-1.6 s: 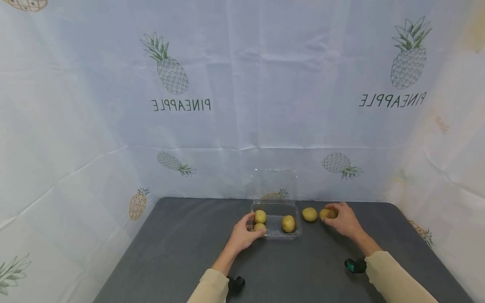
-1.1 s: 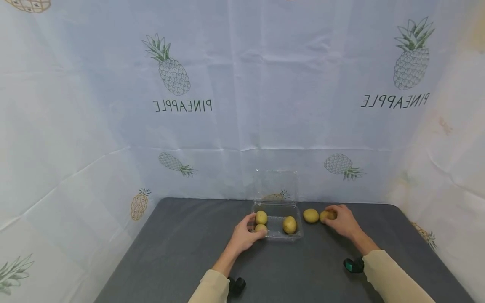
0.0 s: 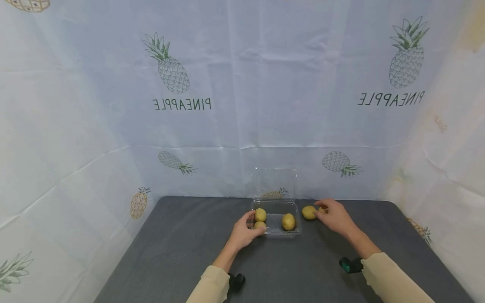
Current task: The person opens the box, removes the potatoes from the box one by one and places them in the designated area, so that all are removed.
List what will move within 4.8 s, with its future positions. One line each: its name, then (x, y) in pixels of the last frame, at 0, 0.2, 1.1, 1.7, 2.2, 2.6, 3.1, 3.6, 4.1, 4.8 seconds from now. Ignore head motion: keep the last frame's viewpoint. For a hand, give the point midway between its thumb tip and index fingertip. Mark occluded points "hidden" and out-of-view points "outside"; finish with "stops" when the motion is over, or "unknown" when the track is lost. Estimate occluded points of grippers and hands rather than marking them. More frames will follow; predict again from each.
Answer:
large oval yellow potato: (288, 221) (288, 221) (288, 221) (288, 222) (287, 222) (287, 222) (288, 219) (290, 215) (296, 210) (309, 210)
right hand: (316, 211) (311, 211) (293, 218) (290, 221) (286, 223) (283, 224) (285, 220) (288, 215) (294, 210) (308, 211)

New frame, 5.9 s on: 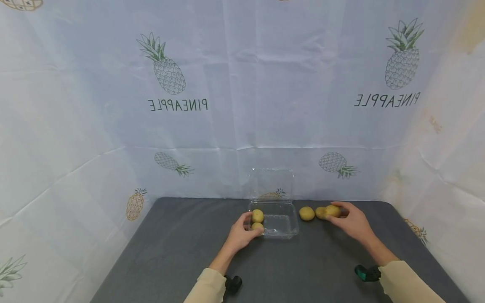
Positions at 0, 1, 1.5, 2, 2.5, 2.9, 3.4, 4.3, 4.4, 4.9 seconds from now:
large oval yellow potato: (333, 211) (346, 215) stops
right hand: (332, 212) (348, 215) (346, 215) (349, 217) (348, 215) (339, 215) (321, 214) (293, 213) (290, 213) (278, 214)

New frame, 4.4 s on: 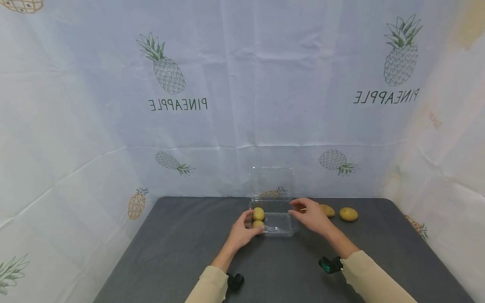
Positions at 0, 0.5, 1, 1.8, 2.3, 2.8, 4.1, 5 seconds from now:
small round yellow potato: (258, 226) (258, 226) (258, 226) (258, 226) (257, 225) (258, 225) (280, 219) (303, 216)
right hand: (291, 210) (279, 211) (270, 215) (261, 224) (258, 226) (258, 227) (279, 220) (304, 216)

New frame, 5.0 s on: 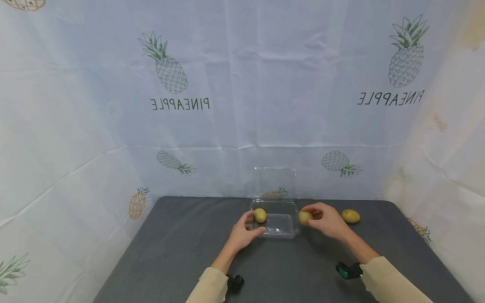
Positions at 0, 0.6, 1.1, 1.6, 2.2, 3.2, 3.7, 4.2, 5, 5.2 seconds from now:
small round yellow potato: (305, 218) (313, 223) (314, 227) stops
right hand: (306, 218) (314, 222) (314, 228) (316, 227) (308, 215) (281, 215) (271, 214) (263, 214) (258, 216) (258, 217)

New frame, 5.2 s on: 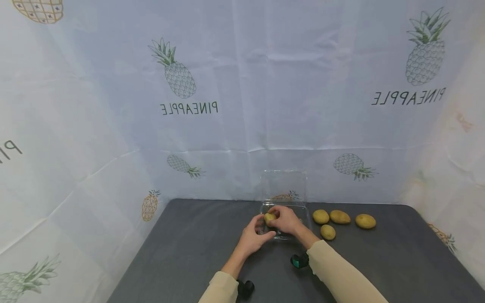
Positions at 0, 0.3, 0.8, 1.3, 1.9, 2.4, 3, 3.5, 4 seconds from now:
small pale yellow potato: (271, 219) (274, 220) (282, 222) (288, 225) (305, 227) (317, 227) (338, 227) (346, 229) (345, 231)
right hand: (268, 221) (272, 222) (280, 224) (287, 226) (303, 229) (316, 228) (338, 227) (347, 231) (346, 234)

